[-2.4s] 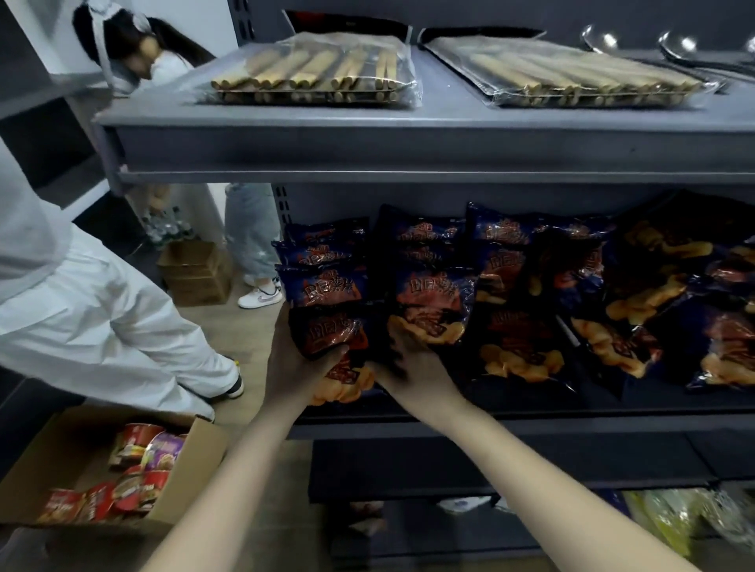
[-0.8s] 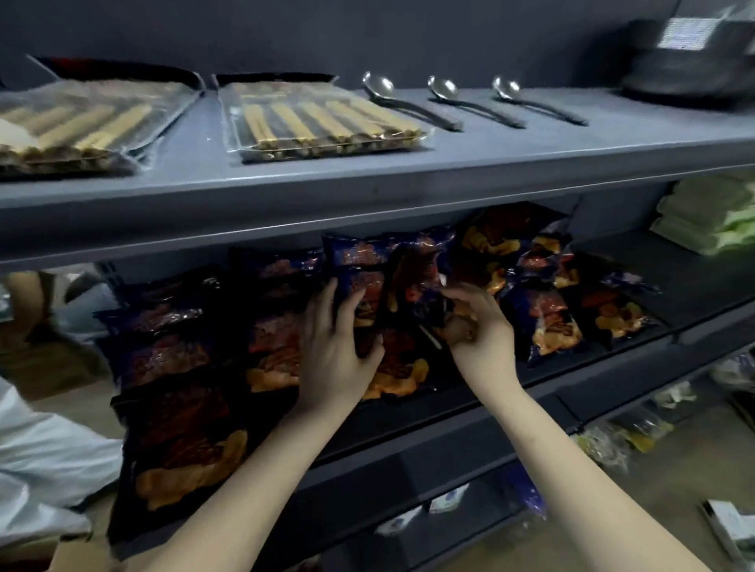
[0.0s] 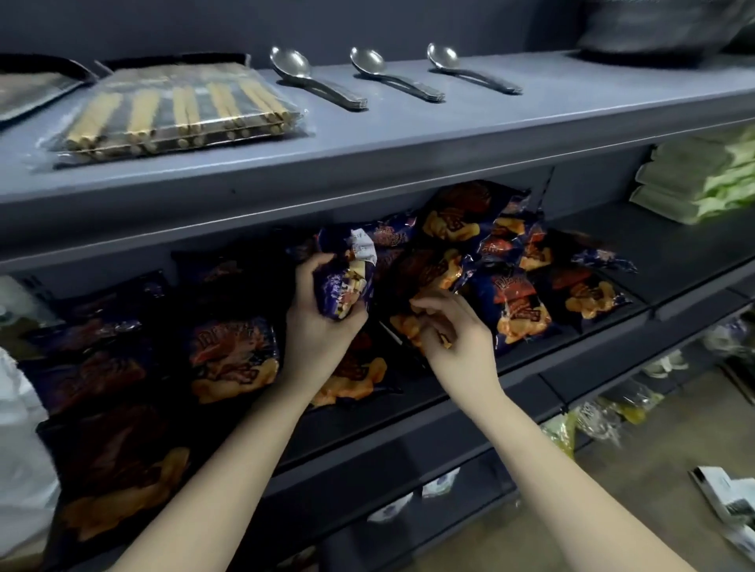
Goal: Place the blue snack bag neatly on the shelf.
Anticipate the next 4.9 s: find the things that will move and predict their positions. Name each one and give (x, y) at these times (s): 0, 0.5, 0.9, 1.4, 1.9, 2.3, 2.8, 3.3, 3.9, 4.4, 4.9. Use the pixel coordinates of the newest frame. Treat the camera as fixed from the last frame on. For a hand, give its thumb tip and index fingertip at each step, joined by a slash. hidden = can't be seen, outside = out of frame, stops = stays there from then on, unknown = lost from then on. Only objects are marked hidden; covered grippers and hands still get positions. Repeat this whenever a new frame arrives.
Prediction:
blue snack bag: (346, 277) (269, 413) (260, 407) (272, 395) (253, 382) (268, 424) (263, 347) (246, 373) (246, 380) (240, 386) (240, 386)
left hand: (365, 304)/(336, 254) (244, 443)/(260, 390) (226, 450)/(252, 402) (141, 369)/(246, 343) (230, 378)/(192, 322) (267, 391)/(300, 312) (161, 380)/(155, 340) (201, 446)/(185, 407) (198, 447)/(184, 404) (328, 413)/(318, 359) (396, 429)/(370, 364)
right hand: (426, 327)/(409, 301) (294, 375)/(286, 349) (283, 399)/(279, 364) (321, 376)/(299, 362) (308, 427)/(285, 404) (281, 418)/(275, 388) (277, 355)/(281, 328) (253, 379)/(268, 352) (259, 378)/(289, 310) (368, 355)/(370, 315) (392, 378)/(387, 355)

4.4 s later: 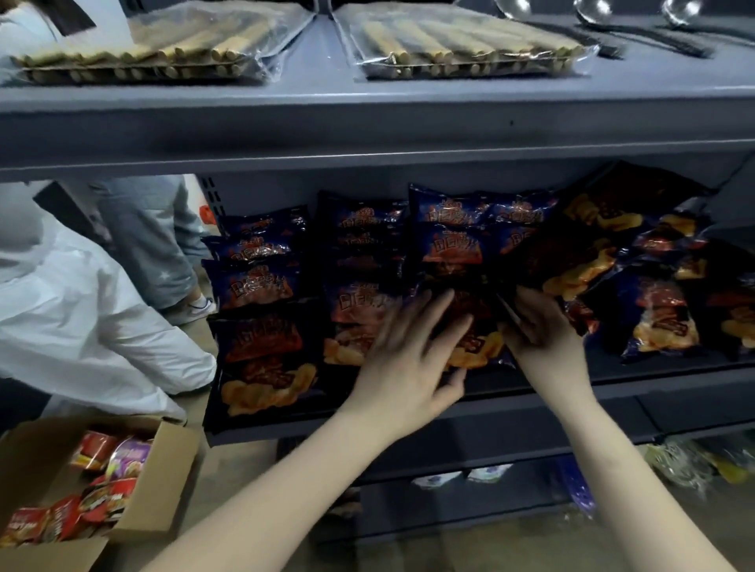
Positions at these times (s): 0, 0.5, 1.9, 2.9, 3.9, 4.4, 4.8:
blue snack bag: (470, 330) (466, 324) (515, 304) (456, 280) stops
left hand: (461, 367)/(462, 315) (503, 403)/(487, 335) (475, 339)/(454, 301) (492, 397)/(468, 374) (487, 398)/(468, 361) (489, 400)/(471, 362) (488, 401)/(464, 369)
right hand: (500, 324)/(510, 286) (513, 354)/(509, 331) (543, 338)/(555, 314) (498, 301)/(505, 270) (442, 324)/(437, 269) (442, 314)/(437, 263) (446, 322)/(448, 268)

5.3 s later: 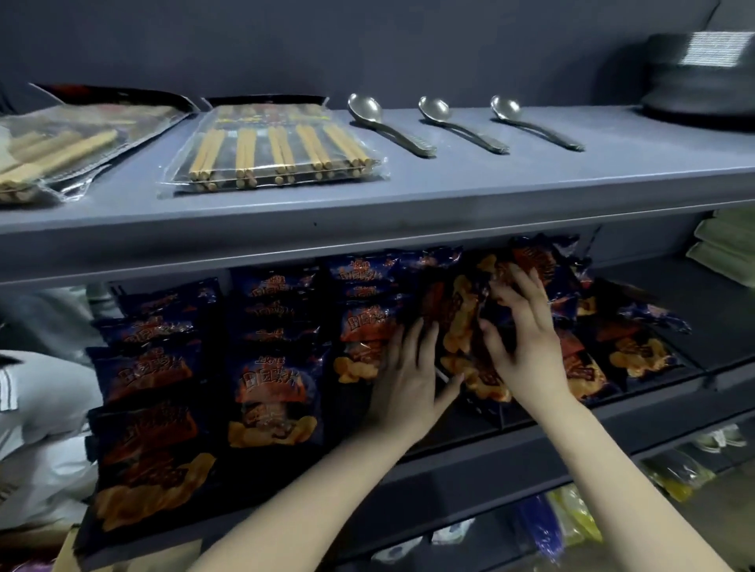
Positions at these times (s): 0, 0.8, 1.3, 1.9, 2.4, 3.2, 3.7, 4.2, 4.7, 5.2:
blue snack bag: (452, 309) (461, 304) (416, 298) (397, 388) (407, 386) (384, 385) (400, 440) (406, 378) (403, 414) (386, 376)
blue snack bag: (517, 274) (505, 304) stops
left hand: (460, 366)/(429, 326) (464, 334)/(441, 283) (421, 334)/(385, 276) (371, 403)/(350, 363) (403, 412)/(360, 368) (373, 410)/(378, 397) (381, 453)/(379, 438) (366, 379)/(344, 344) (389, 390)/(377, 318) (387, 443)/(392, 396)
right hand: (484, 322)/(492, 284) (482, 402)/(479, 365) (484, 397)/(479, 365) (399, 398)/(402, 368) (413, 387)/(419, 366) (429, 397)/(427, 346) (435, 431)/(431, 380) (425, 429)/(408, 395) (426, 428)/(425, 399) (401, 379)/(405, 355)

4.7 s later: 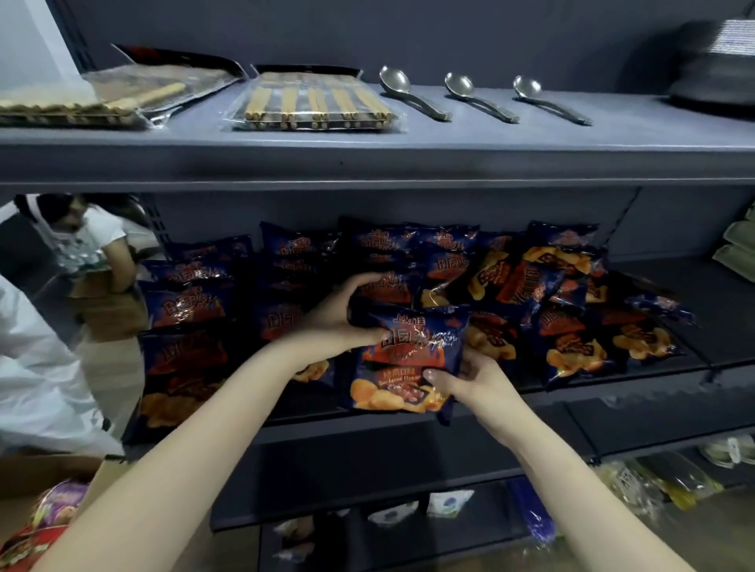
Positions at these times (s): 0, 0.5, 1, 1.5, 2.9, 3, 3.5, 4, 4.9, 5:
blue snack bag: (403, 360) (393, 333) (384, 329) stops
blue snack bag: (490, 337) (490, 337) (490, 337) (485, 339) (513, 332) (518, 330) (551, 329) (559, 328) stops
blue snack bag: (445, 277) (445, 277) (445, 277) (445, 277) (445, 277) (445, 277) (445, 277) (451, 279) (461, 287) (461, 288)
blue snack bag: (512, 280) (512, 280) (512, 280) (512, 280) (555, 275) (561, 274) (596, 270) (607, 269) stops
left hand: (393, 335)/(389, 273) (387, 385)/(396, 347) (393, 410)/(396, 362) (462, 381)/(467, 345) (507, 372)/(521, 335) (513, 373)/(527, 335) (559, 373)/(560, 337) (482, 320)/(453, 293) (483, 329)/(461, 298) (484, 328)/(460, 296)
right hand: (423, 372)/(425, 349) (407, 338)/(412, 318) (408, 334)/(431, 304) (526, 352)/(515, 328) (546, 329)/(537, 300) (551, 330)/(542, 299) (577, 321)/(568, 290) (491, 313)/(476, 283) (487, 296)/(498, 260) (482, 287)/(497, 254)

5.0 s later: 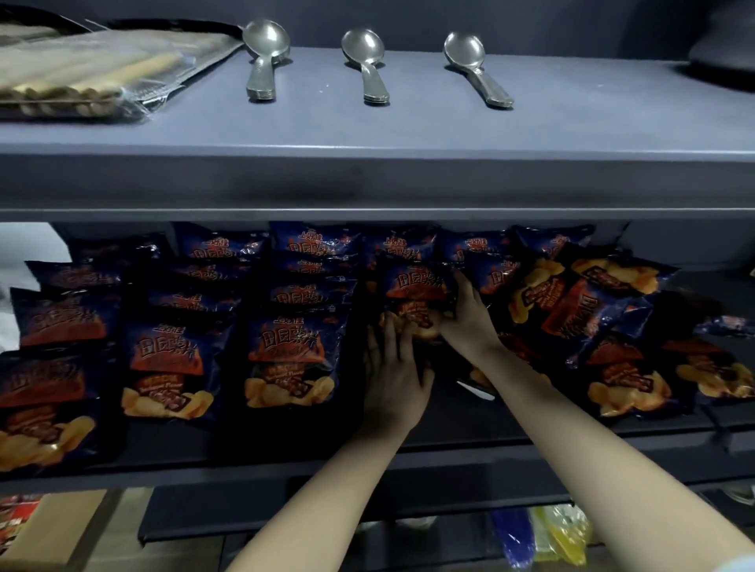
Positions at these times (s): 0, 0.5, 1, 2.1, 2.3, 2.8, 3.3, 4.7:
blue snack bag: (416, 301) (395, 305) (397, 307) (402, 311) (397, 311) (393, 305) (396, 300) (401, 290)
left hand: (427, 358)/(404, 316) (427, 360)/(397, 315) (426, 371)/(400, 324) (417, 374)/(411, 340) (416, 380)/(409, 352) (419, 380)/(407, 350) (412, 363)/(405, 340) (420, 359)/(394, 318)
right hand: (428, 308)/(455, 266) (416, 302)/(438, 268) (408, 267)/(430, 248) (442, 265)/(441, 280) (440, 267)/(435, 278) (404, 297)/(423, 277) (394, 323)/(430, 289) (415, 302)/(425, 275)

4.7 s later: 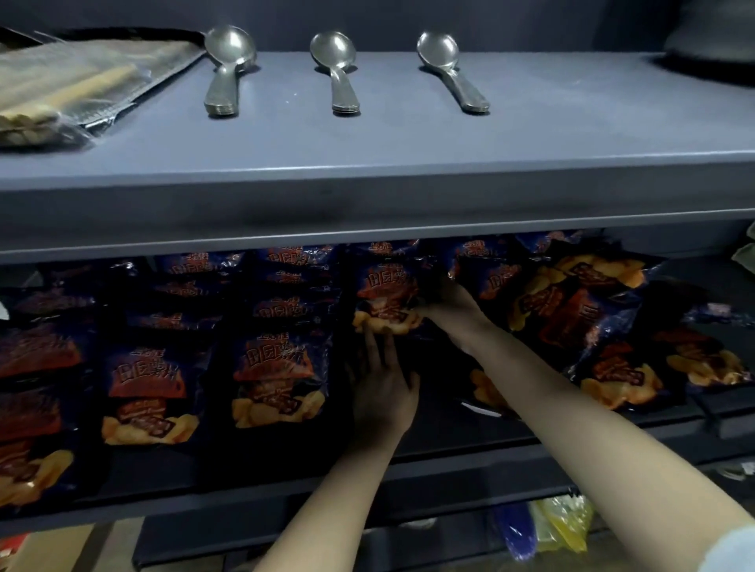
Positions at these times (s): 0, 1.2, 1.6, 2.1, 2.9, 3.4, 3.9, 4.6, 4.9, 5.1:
blue snack bag: (492, 389) (502, 387) (486, 388) (416, 373) (397, 326) (386, 325) stops
blue snack bag: (388, 297) (399, 279) stops
blue snack bag: (563, 311) (563, 311) (563, 311) (563, 311) (563, 311) (563, 311) (563, 311) (547, 375) stops
left hand: (413, 364)/(384, 324) (481, 413)/(466, 364) (464, 383)/(437, 351) (391, 388)/(371, 339) (399, 391)/(404, 346) (393, 395)/(396, 343) (401, 394)/(414, 351) (560, 429)/(523, 351) stops
right hand: (404, 307)/(413, 279) (506, 428)/(506, 372) (490, 427)/(484, 373) (446, 374)/(453, 337) (414, 330)/(416, 302) (403, 333)/(426, 305) (446, 328)/(452, 297) (571, 403)/(567, 353) (562, 402)/(566, 361) (556, 402)/(563, 362)

